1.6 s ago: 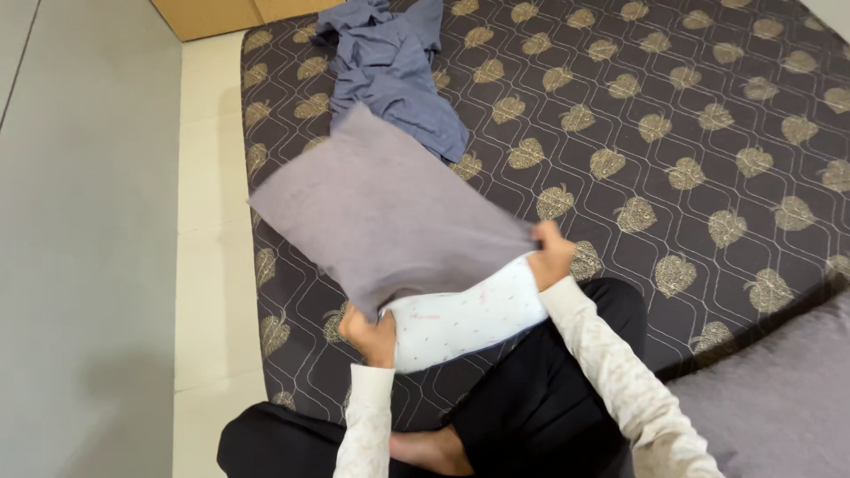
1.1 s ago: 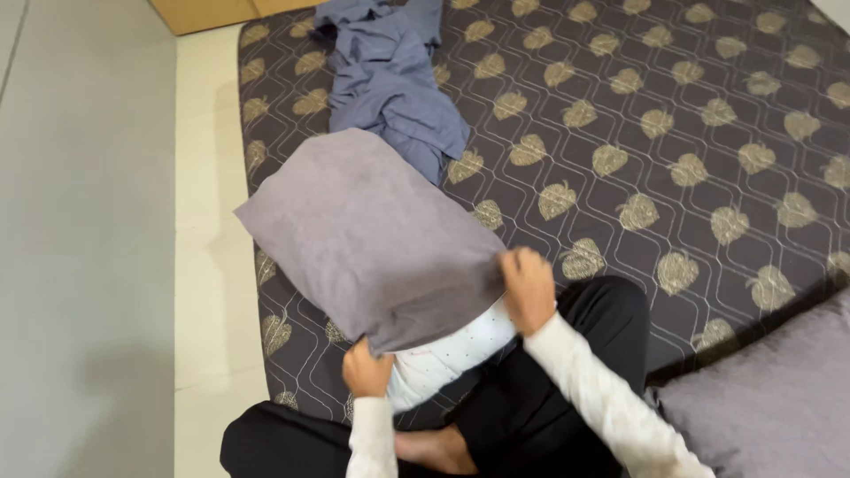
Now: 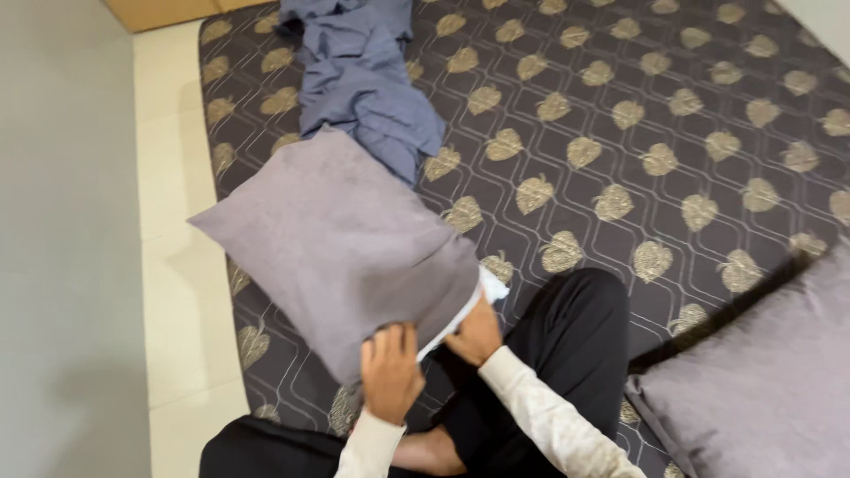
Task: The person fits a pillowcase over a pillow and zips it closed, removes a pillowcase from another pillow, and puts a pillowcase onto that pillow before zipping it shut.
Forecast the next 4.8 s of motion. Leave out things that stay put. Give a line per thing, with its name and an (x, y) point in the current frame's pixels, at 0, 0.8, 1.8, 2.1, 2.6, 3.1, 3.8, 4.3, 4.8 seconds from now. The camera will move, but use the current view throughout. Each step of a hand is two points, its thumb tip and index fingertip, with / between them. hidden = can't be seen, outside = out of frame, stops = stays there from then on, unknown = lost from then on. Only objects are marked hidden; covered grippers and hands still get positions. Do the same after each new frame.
gray-mauve pillowcase: (343, 252) (343, 260) (343, 257) (350, 145) (361, 190) (358, 200) (356, 209) (359, 209) (367, 197)
white dotted pillow: (475, 297) (372, 392) (444, 334) (480, 186) (454, 249) hidden hidden hidden hidden
left hand: (410, 357)/(407, 326) (488, 318)/(490, 305) (372, 375)/(368, 383) (399, 327)/(378, 306) (356, 315)/(322, 276) (316, 339)/(302, 326) (315, 352)/(307, 345) (403, 338)/(401, 334) (482, 285)/(480, 284)
right hand: (437, 327)/(445, 285) (424, 320)/(430, 293) (360, 318)/(366, 306) (439, 173)/(441, 178) (435, 283)/(426, 283) (485, 257)/(483, 237) (493, 269)/(488, 263) (482, 276)/(484, 283) (484, 270)/(489, 276)

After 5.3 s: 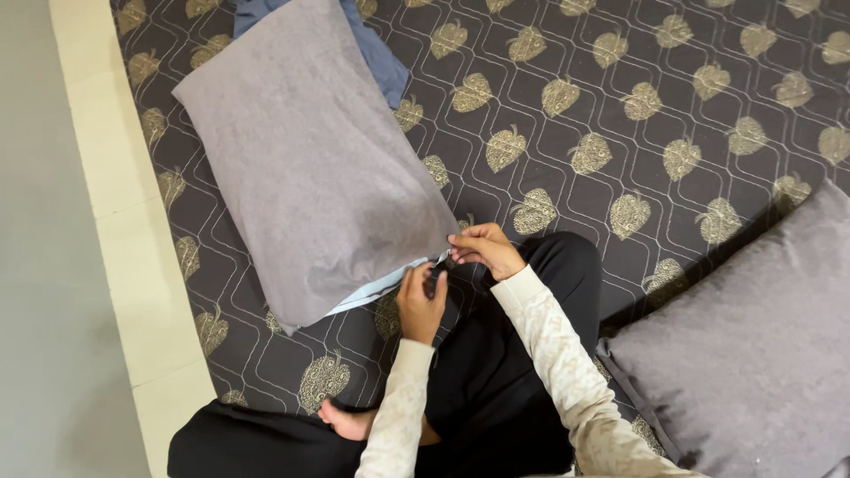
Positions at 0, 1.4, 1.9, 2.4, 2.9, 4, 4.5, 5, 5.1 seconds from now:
gray-mauve pillowcase: (312, 166) (316, 166) (325, 167) (316, 168) (309, 168) (327, 167) (342, 169) (332, 179) (332, 180)
left hand: (444, 274)/(434, 267) (461, 250)/(456, 255) (460, 251)/(457, 255) (454, 247)/(447, 256) (451, 253)/(449, 261) (411, 286)/(407, 292) (378, 323)/(375, 331) (373, 334)/(370, 340) (368, 343)/(365, 348)
right hand: (454, 238)/(455, 244) (465, 222)/(467, 228) (471, 248)/(447, 234) (457, 231)/(452, 222) (466, 244)/(461, 235) (431, 277)/(422, 267) (470, 227)/(464, 224) (407, 275)/(404, 262) (424, 274)/(413, 265)

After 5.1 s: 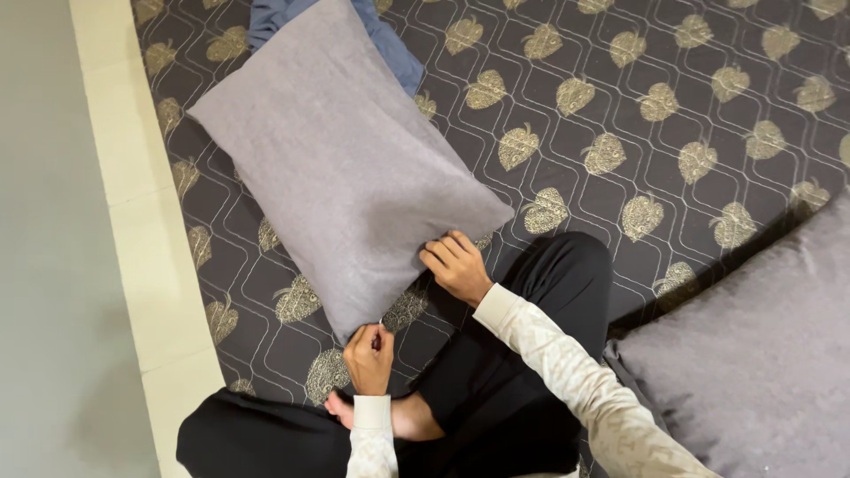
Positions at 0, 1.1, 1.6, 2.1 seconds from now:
gray-mauve pillowcase: (345, 166) (337, 159) (397, 221) (400, 225)
left hand: (379, 328)/(376, 334) (281, 250)/(272, 240) (314, 313)/(307, 296) (330, 330)/(324, 311)
right hand: (435, 261)/(425, 253) (395, 198)/(417, 157) (425, 233)/(442, 214) (433, 222)/(452, 205)

